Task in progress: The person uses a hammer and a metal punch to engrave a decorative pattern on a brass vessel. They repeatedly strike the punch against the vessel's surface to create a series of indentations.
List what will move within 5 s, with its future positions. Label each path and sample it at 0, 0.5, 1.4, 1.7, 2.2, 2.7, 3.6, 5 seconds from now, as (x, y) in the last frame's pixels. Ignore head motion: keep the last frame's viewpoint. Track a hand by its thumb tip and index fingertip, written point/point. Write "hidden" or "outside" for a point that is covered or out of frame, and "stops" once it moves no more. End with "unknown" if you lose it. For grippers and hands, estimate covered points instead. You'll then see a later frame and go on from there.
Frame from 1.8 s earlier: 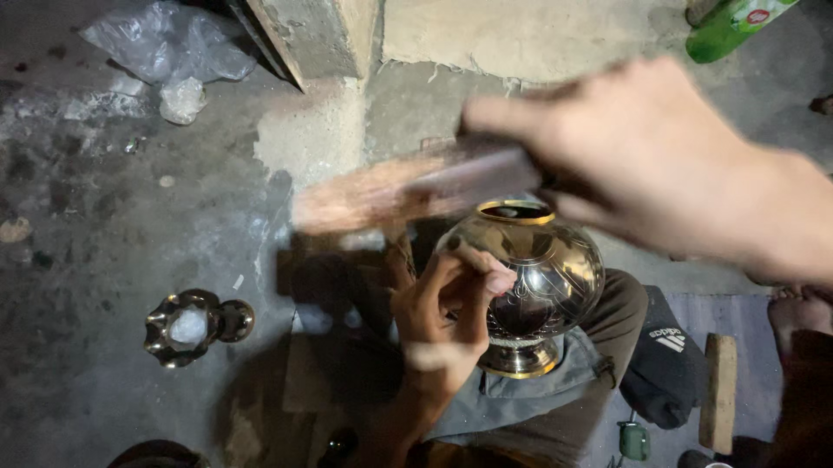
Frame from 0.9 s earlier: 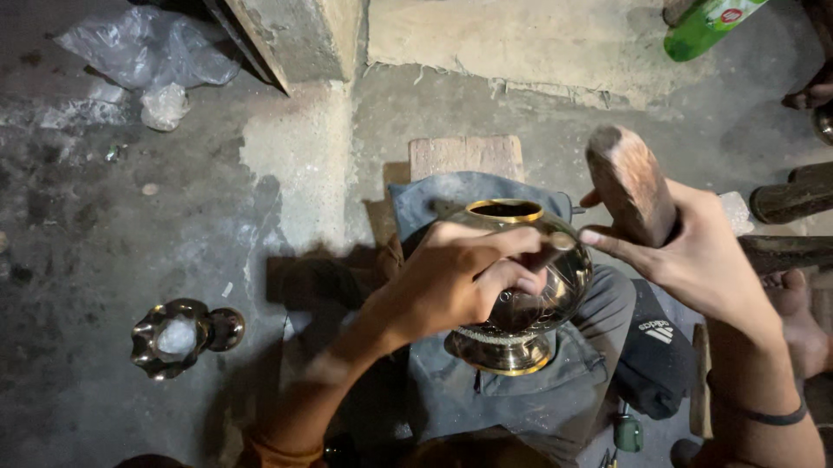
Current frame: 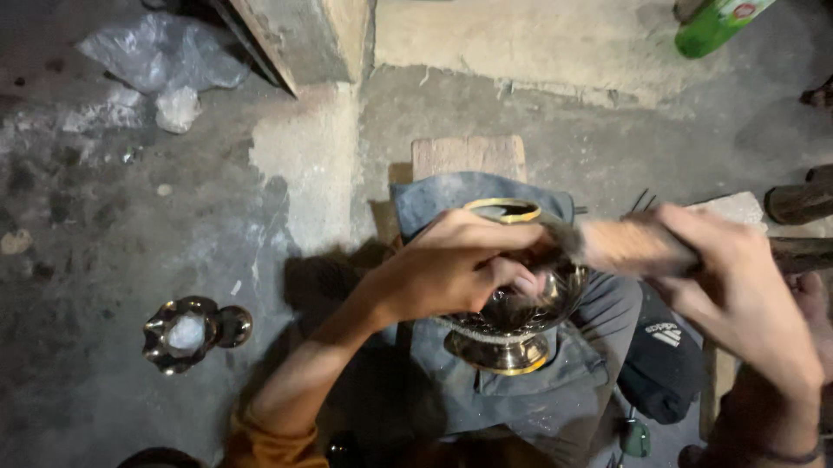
wooden block mallet: (644, 248) (687, 278) (422, 194) (485, 219) (461, 147) (516, 206) (688, 256) (689, 255)
metal engraving punch: (552, 250) (484, 256) (476, 258) (482, 264) (472, 268) (493, 256) (595, 277) (595, 278)
left hand: (532, 269)/(546, 263) (500, 267)/(492, 262) (494, 263)/(490, 266) (496, 272)/(494, 272) (500, 275)/(488, 272) (509, 268)/(507, 266) (553, 285)/(586, 272) (564, 282)/(612, 265)
right hand: (655, 281)/(654, 230) (634, 276)/(637, 280) (554, 121)/(484, 139) (571, 149)/(502, 153) (572, 162)/(524, 101) (630, 150)/(549, 131) (692, 262)/(742, 225) (687, 261)/(715, 225)

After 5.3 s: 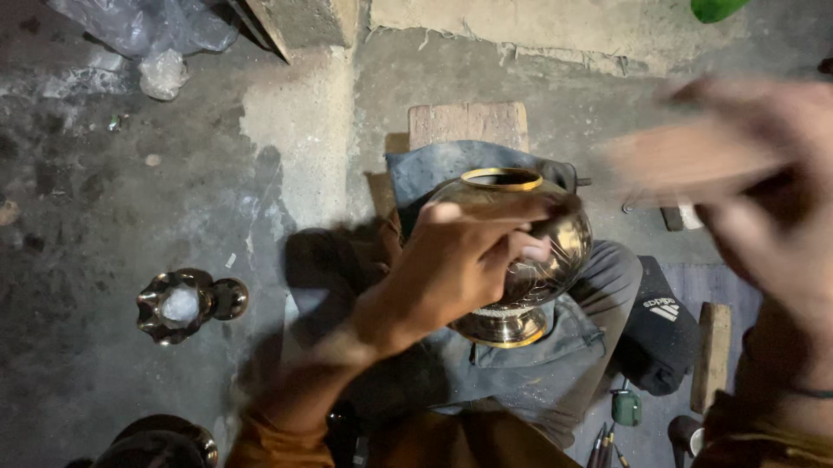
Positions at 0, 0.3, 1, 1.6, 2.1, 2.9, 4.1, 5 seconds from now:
wooden block mallet: (703, 161) (619, 115) (507, 72) (506, 186) (686, 44) (427, 166) (478, 223) (691, 246)
metal engraving punch: (552, 214) (514, 214) (472, 231) (478, 239) (487, 222) (469, 230) hidden (575, 229)
left hand: (522, 228)/(542, 217) (504, 227)/(512, 223) (488, 243)/(487, 245) (494, 250)/(490, 246) (491, 232)/(499, 235) (490, 235)/(483, 247) (481, 246)/(467, 245) (569, 240)/(601, 213)
right hand: (657, 174)/(660, 103) (629, 181)/(612, 61) (605, 113)/(540, 71) (598, 135)/(526, 127) (599, 118)/(624, 19) (545, 112)/(470, 67) (557, 176)/(400, 177) (621, 263)/(641, 249)

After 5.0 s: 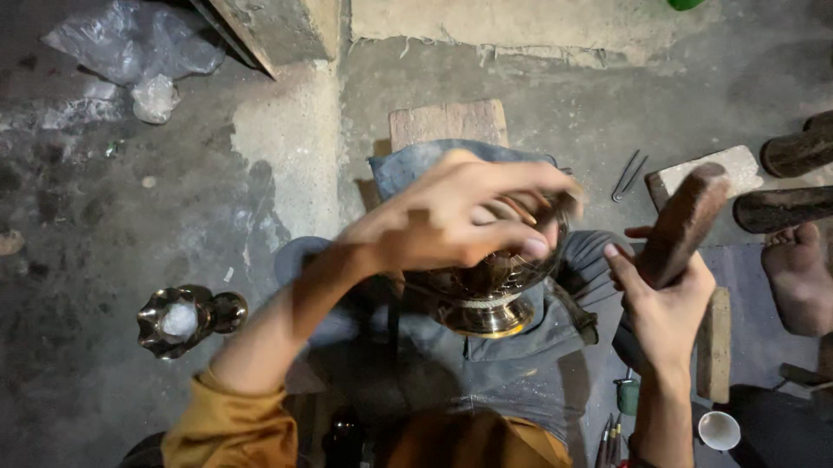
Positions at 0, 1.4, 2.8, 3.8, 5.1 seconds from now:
wooden block mallet: (679, 229) (645, 113) (435, 251) (704, 208) (734, 193)
metal engraving punch: (552, 216) (462, 243) hidden (556, 213) (592, 231)
left hand: (548, 226)/(576, 198) (486, 249)/(473, 241) (488, 263)/(478, 250) (556, 230)/(580, 204) (527, 227)/(597, 223)
right hand: (612, 251)/(631, 236) (579, 170)/(617, 115) (559, 152)/(455, 155) (629, 233)/(653, 216) (685, 230)/(698, 208)

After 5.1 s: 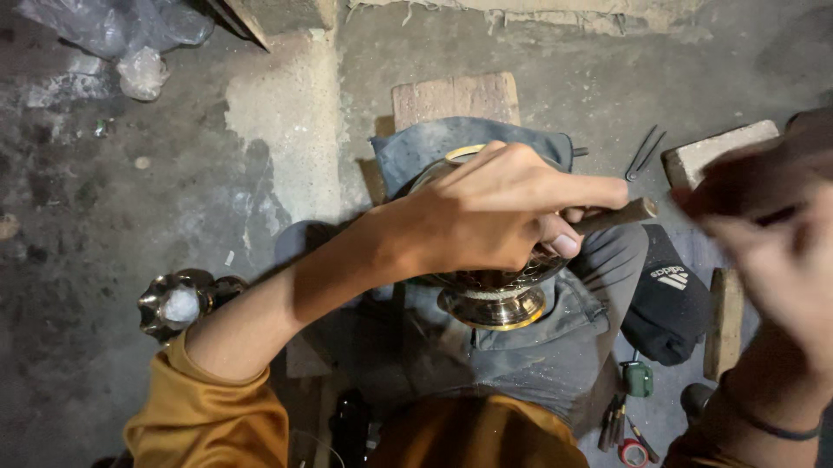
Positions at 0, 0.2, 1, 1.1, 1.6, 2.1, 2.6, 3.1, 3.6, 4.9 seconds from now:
wooden block mallet: (761, 175) (749, 211) (762, 259) (691, 273) (705, 267) (740, 203) (744, 214) (702, 177) hidden (734, 302)
metal engraving punch: (609, 218) (612, 232) (612, 276) (607, 277) (521, 100) (569, 206) (581, 204) (582, 212) (586, 220) (592, 280)
left hand: (539, 213)/(615, 210) (550, 232)/(628, 220) (574, 258)/(655, 260) (574, 256)/(645, 265) (525, 132)/(535, 122) (555, 231)/(577, 191) (555, 232)/(589, 192) (548, 229)/(580, 200) (547, 224)/(585, 202) (552, 266)/(601, 262)
right hand: (705, 215)/(721, 191) (725, 213)/(756, 172) (720, 214)/(769, 209) (681, 234)/(704, 221) (648, 241)/(672, 237) (682, 209)/(745, 187) (703, 197)/(759, 135) (696, 205)/(734, 145) (709, 217)/(733, 158) (782, 261)/(794, 234)

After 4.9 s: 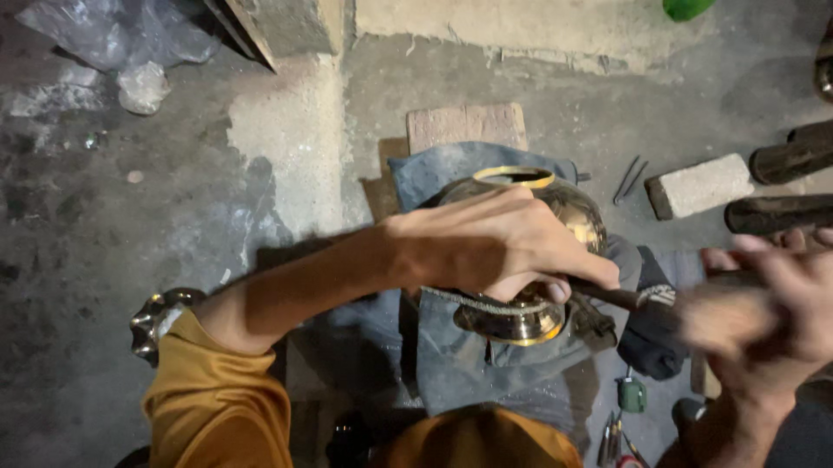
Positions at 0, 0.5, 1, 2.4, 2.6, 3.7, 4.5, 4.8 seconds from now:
wooden block mallet: (729, 316) (766, 342) (753, 364) (760, 359) (756, 328) (683, 327) (710, 177) (698, 80)
metal engraving punch: (607, 295) (596, 304) (592, 314) (607, 324) (606, 303) (592, 316) (493, 229) (495, 231)
left hand: (567, 282)/(615, 278) (551, 296)/(587, 298) (531, 268)/(599, 301) (569, 297)/(625, 321) (560, 280)/(629, 292) (542, 273)/(589, 307) (501, 244)/(502, 245) (493, 243)/(507, 234)
right hand: (770, 277)/(778, 253) (702, 296)/(731, 291) (741, 337)/(795, 309) (694, 304)/(738, 292) (703, 316)/(759, 267) (674, 271)/(704, 248) (642, 216)/(699, 130) (603, 132)/(638, 45)

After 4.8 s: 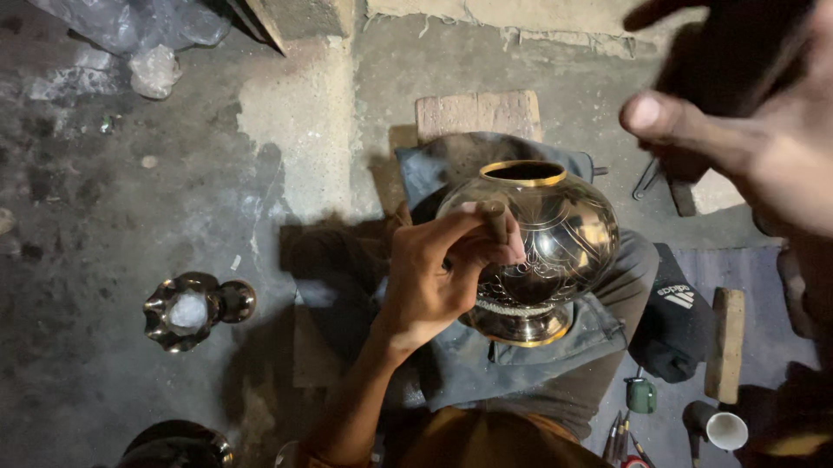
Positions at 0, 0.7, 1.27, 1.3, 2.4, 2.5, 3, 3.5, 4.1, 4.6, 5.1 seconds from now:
wooden block mallet: (729, 72) (488, 161) (411, 57) (405, 67) (724, 168) (793, 151) (749, 216) (666, 149) (780, 104) (720, 82) (545, 153)
metal engraving punch: (501, 227) (480, 228) (472, 244) (472, 245) (401, 211) (406, 203) (537, 215) (558, 214) (548, 222) (505, 228) (485, 235)
left hand: (500, 240)/(513, 231) (484, 239)/(490, 240) (490, 247)/(489, 252) (490, 248)/(489, 253) (428, 220)/(412, 210) (438, 220)/(420, 207) (536, 235)/(545, 213) (536, 231)/(540, 217) (529, 240)/(535, 225) (502, 233)/(515, 233) (495, 238)/(499, 251)
right hand: (621, 126)/(664, 32) (565, 135)/(471, 105) (525, 133)/(425, 42) (499, 144)/(414, 27) (694, 202)/(728, 151) (714, 179)/(761, 160) (669, 231)/(680, 231) (676, 178)/(713, 179) (682, 172)/(671, 105) (680, 149)/(692, 23) (629, 147)/(579, 74)

